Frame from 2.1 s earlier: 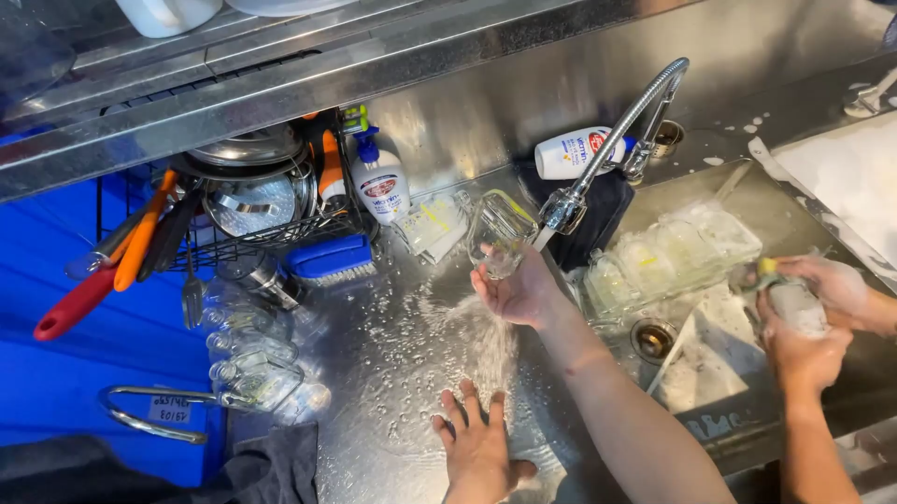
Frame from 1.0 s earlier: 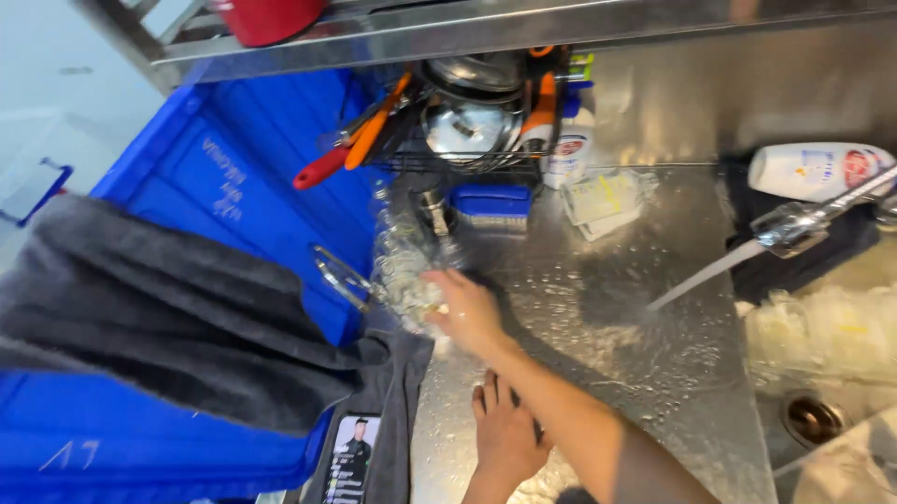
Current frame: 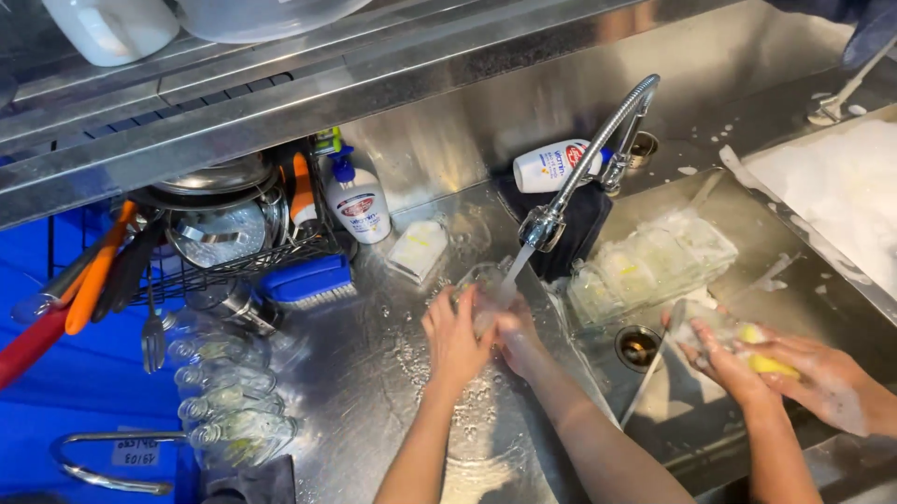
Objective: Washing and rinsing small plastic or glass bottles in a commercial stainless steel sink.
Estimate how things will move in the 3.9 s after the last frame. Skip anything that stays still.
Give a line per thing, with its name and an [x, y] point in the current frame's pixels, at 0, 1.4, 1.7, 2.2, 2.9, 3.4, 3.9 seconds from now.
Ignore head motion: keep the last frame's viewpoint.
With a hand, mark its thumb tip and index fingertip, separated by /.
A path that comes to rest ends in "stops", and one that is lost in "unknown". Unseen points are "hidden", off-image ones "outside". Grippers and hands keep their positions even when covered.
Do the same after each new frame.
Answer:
clear flat glass bottle: [488, 297] [485, 269] [487, 281] [489, 262] [491, 254] [498, 290] [488, 301]
left hand: [496, 327]/[475, 285] [500, 366]/[446, 320] [497, 362]/[446, 321] stops
right hand: [482, 304]/[494, 282] [538, 308]/[492, 285] [489, 258]/[478, 256] [494, 248]/[471, 254] [498, 258]/[467, 256] [490, 297]/[497, 264] [494, 298]/[509, 266]

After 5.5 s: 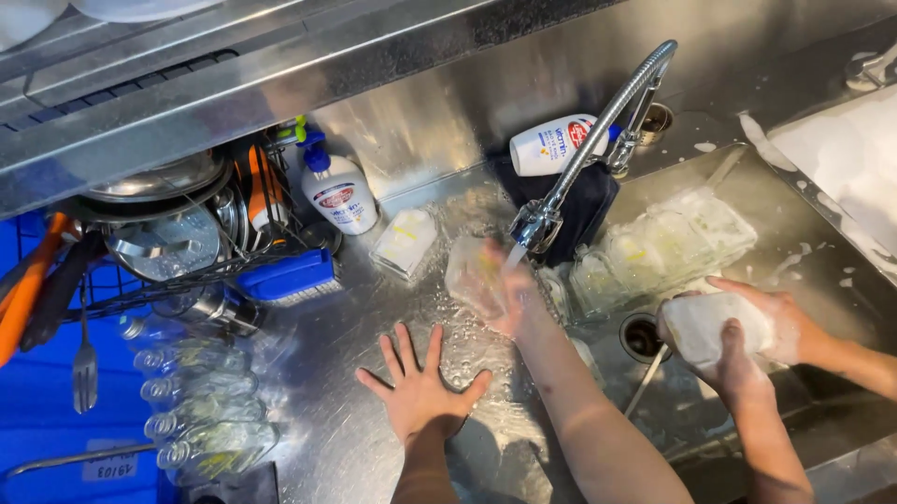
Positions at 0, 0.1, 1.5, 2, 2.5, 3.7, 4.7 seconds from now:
clear flat glass bottle: [476, 277] [476, 260] [483, 296] [477, 309] [480, 297] [470, 267] [461, 329]
left hand: [490, 367]/[438, 322] [489, 372]/[435, 326] [491, 370]/[439, 325] [485, 378]/[433, 329] [487, 371]/[436, 325] [485, 368]/[434, 320] [477, 373]/[423, 348]
right hand: [485, 257]/[471, 260] [508, 267]/[456, 256] [487, 284]/[521, 250] [468, 307]/[490, 268] [487, 284]/[519, 265] [486, 259]/[443, 262] [474, 318]/[485, 282]

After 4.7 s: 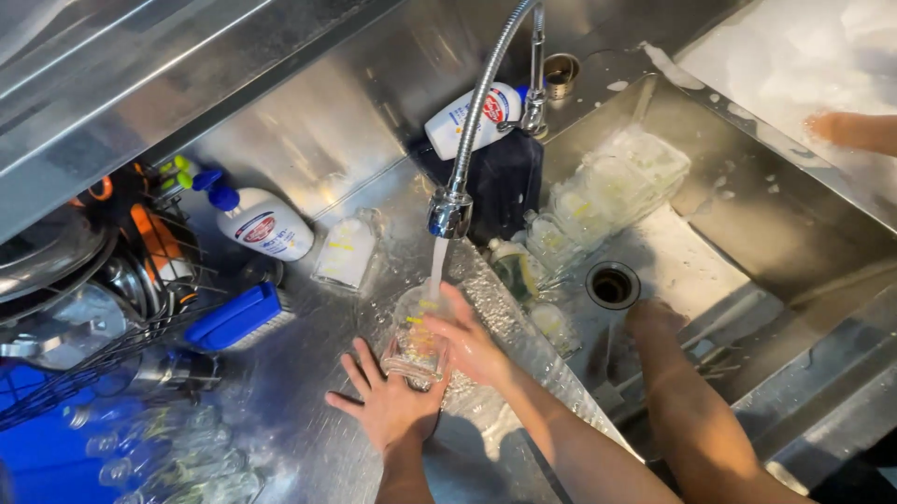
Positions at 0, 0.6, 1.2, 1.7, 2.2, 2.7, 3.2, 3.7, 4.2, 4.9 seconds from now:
clear flat glass bottle: [419, 333] [425, 312] [433, 294] [441, 290] [435, 289] [434, 323] [424, 283] [445, 253] [424, 267] [351, 351]
left hand: [449, 370]/[394, 358] [446, 364]/[390, 333] [444, 360]/[390, 330] [446, 360]/[392, 329] [448, 363]/[392, 329] [441, 364]/[388, 332] [445, 368]/[389, 334] [458, 341]/[407, 327] [429, 331]/[435, 322] [326, 344]/[376, 331]
right hand: [427, 320]/[434, 280] [416, 311]/[425, 288] [425, 293]/[437, 250] [430, 295]/[450, 266] [422, 305]/[445, 269] [429, 301]/[446, 267] [436, 253]/[413, 257] [467, 249]/[440, 261] [440, 253]/[413, 286] [328, 272]/[327, 240]

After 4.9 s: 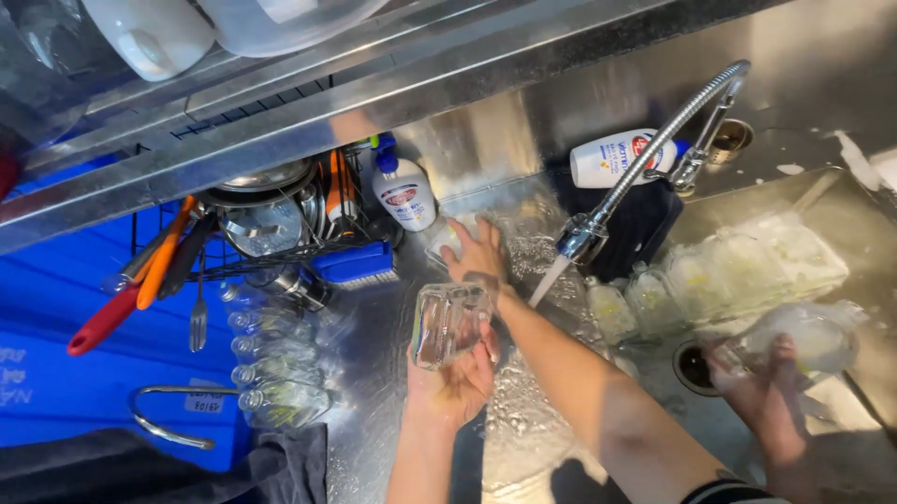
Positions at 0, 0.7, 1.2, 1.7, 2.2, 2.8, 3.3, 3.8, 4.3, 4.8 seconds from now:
clear flat glass bottle: [448, 322] [407, 399] [299, 418] [312, 428] stops
soapy flat glass bottle: [448, 242] [516, 289] [512, 310] [530, 305] [518, 309] [513, 279] [518, 259] stops
left hand: [433, 307]/[476, 313] [400, 399]/[352, 386] [317, 429]/[274, 402] [351, 435]/[308, 440] [597, 425]/[544, 353] [583, 424]/[543, 354] [569, 431]/[535, 357] [568, 398]/[511, 315] [565, 393]/[510, 313] [565, 391]/[512, 313]
right hand: [444, 248]/[451, 221] [500, 322]/[525, 257] [501, 306]/[521, 280] [525, 307]/[548, 276] [532, 282]/[518, 286] [533, 263]/[513, 268] [523, 265]/[543, 259] [604, 315]/[628, 316] [677, 290]/[659, 314] [667, 272]/[676, 295]

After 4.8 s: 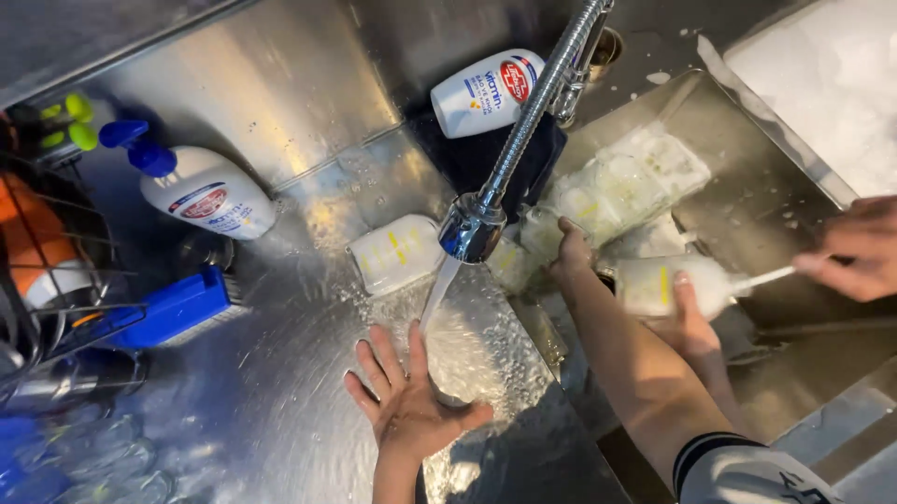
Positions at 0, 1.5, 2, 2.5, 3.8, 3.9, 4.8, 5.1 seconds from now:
soapy flat glass bottle: [398, 253] [398, 253] [382, 264] [428, 340] [451, 304] [465, 291] [494, 314] [495, 312]
soapy glass bottle with yellow marking: [544, 232] [293, 294] [283, 348] stops
left hand: [493, 406]/[411, 325] [433, 347]/[399, 307] [500, 437]/[410, 332] [448, 346]/[413, 321] [477, 435]/[374, 358] stops
right hand: [562, 218]/[571, 236] [313, 280]/[348, 284] [375, 294]/[400, 229] [420, 376]/[432, 315] [453, 258]/[445, 259] [481, 250]/[469, 253] [498, 264]/[467, 268] [500, 259]/[465, 263]

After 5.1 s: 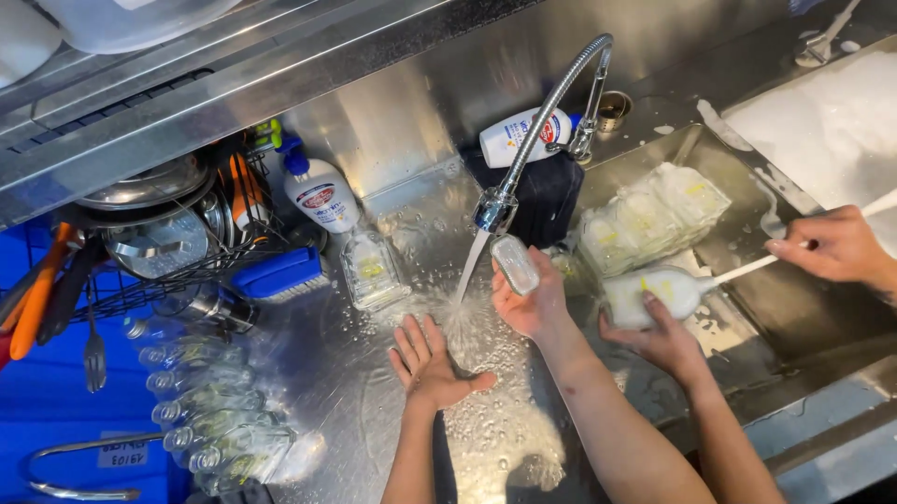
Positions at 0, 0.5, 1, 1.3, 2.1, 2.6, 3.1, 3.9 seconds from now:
soapy flat glass bottle: [514, 265] [457, 289] [464, 281] [439, 270] [428, 271] stops
bunch of clear glass bottles: hidden hidden hidden hidden hidden [233, 442] [225, 440] outside
left hand: [499, 380]/[423, 316] [502, 382]/[430, 322] [500, 384]/[427, 316] [500, 381]/[426, 318] [482, 298]/[482, 292] [263, 371]/[206, 375] [175, 385]/[153, 411] outside
right hand: [527, 247]/[500, 249] [438, 287]/[460, 262] [446, 269]/[481, 244] [430, 257]/[457, 236] [507, 302]/[492, 293] [466, 292]/[477, 278] [454, 272]/[444, 271] [474, 318]/[475, 305]

